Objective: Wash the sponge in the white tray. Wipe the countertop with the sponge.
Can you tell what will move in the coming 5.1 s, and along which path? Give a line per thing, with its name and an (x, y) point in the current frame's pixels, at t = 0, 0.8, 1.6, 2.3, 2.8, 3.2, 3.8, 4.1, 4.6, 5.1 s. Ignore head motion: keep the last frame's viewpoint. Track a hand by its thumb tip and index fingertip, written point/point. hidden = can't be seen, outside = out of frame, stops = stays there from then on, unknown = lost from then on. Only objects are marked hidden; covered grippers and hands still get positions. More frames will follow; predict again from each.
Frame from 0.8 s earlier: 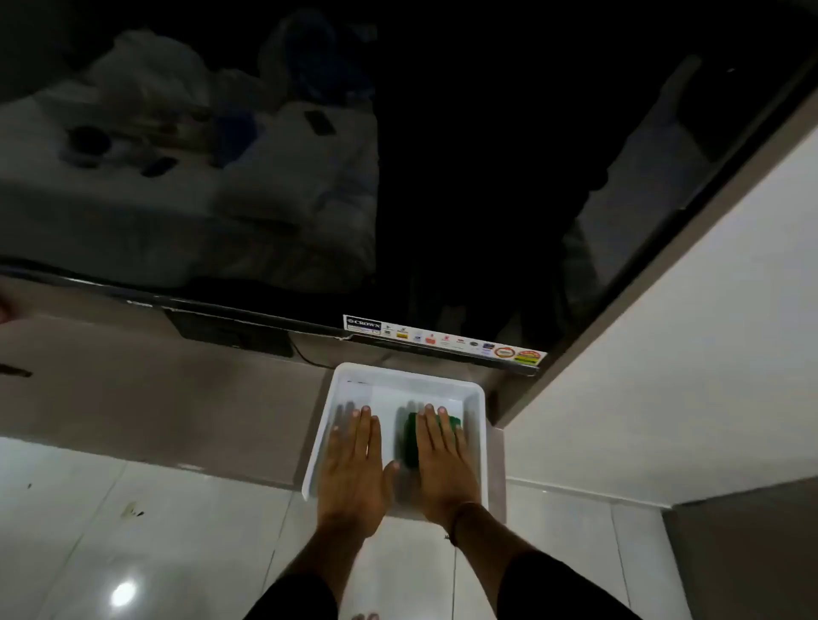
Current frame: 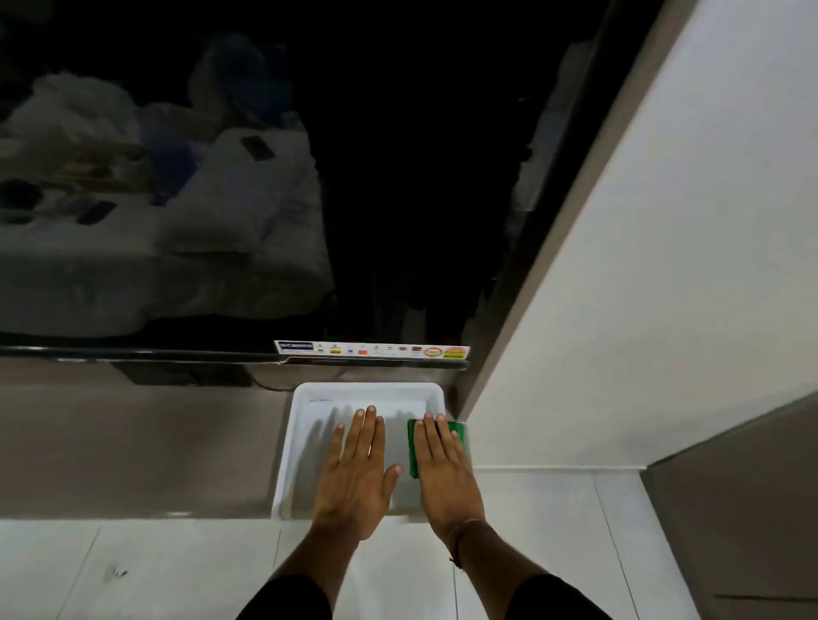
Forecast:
green sponge: (436, 449) outside outside outside outside outside outside outside outside outside
left hand: (401, 460)/(376, 412) outside outside outside outside outside outside outside outside outside
right hand: (418, 468)/(428, 417) outside outside outside outside outside outside outside outside outside

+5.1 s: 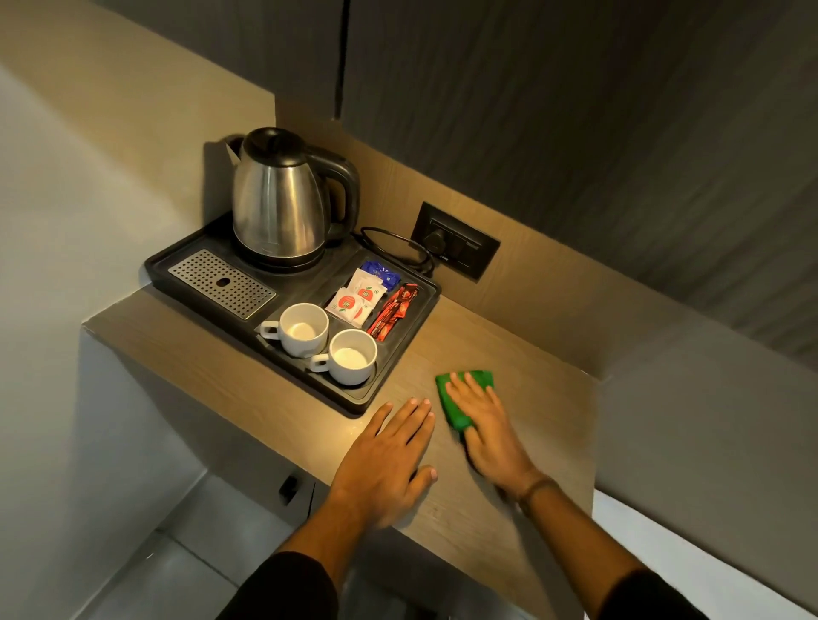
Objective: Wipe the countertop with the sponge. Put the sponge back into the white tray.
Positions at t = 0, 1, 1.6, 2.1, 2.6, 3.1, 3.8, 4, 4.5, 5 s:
green sponge: (465, 399) (485, 467) (483, 374) (493, 435) (499, 461) (530, 483) outside outside hidden hidden
left hand: (437, 464)/(433, 411) (436, 465)/(430, 411) (434, 465)/(431, 413) (433, 468)/(429, 414) (432, 467)/(428, 411) (427, 481)/(420, 420) outside unknown
right hand: (471, 438)/(453, 394) (493, 513)/(477, 457) (477, 406)/(469, 363) (486, 463)/(482, 408) (482, 500)/(482, 441) (521, 503)/(524, 446) outside outside unknown

